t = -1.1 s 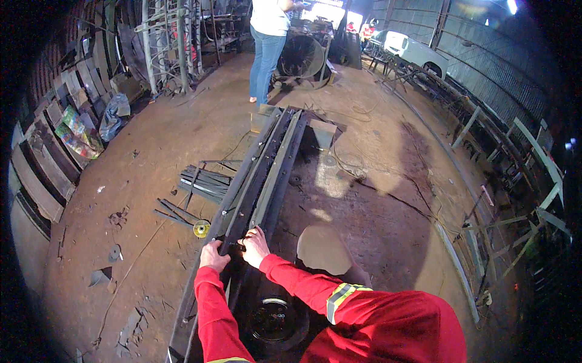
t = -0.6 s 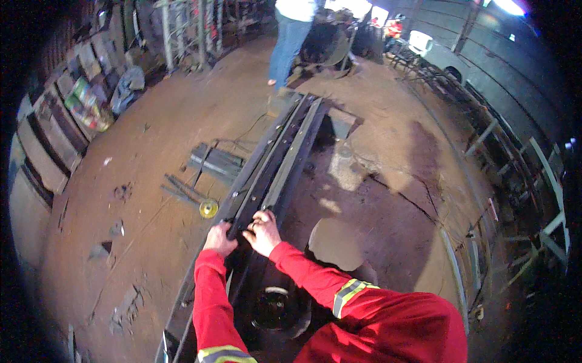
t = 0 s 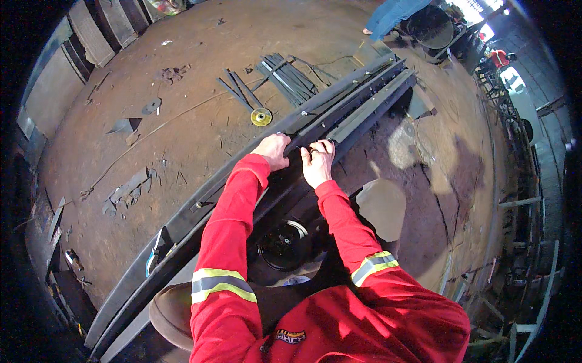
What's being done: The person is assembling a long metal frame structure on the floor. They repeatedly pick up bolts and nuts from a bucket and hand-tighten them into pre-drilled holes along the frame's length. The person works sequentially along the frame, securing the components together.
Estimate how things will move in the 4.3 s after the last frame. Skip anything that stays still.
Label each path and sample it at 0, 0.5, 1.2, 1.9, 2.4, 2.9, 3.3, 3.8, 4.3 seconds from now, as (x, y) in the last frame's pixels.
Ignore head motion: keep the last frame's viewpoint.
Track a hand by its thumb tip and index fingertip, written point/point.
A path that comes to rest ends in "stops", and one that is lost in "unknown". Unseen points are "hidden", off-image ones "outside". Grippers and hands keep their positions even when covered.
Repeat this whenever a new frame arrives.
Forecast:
right hand: (302, 150)/(309, 154) (300, 160)/(310, 150) (302, 158)/(308, 151) (304, 160)/(311, 153) (299, 157)/(303, 154) (294, 163)/(297, 151) (299, 159)/(302, 152) stops

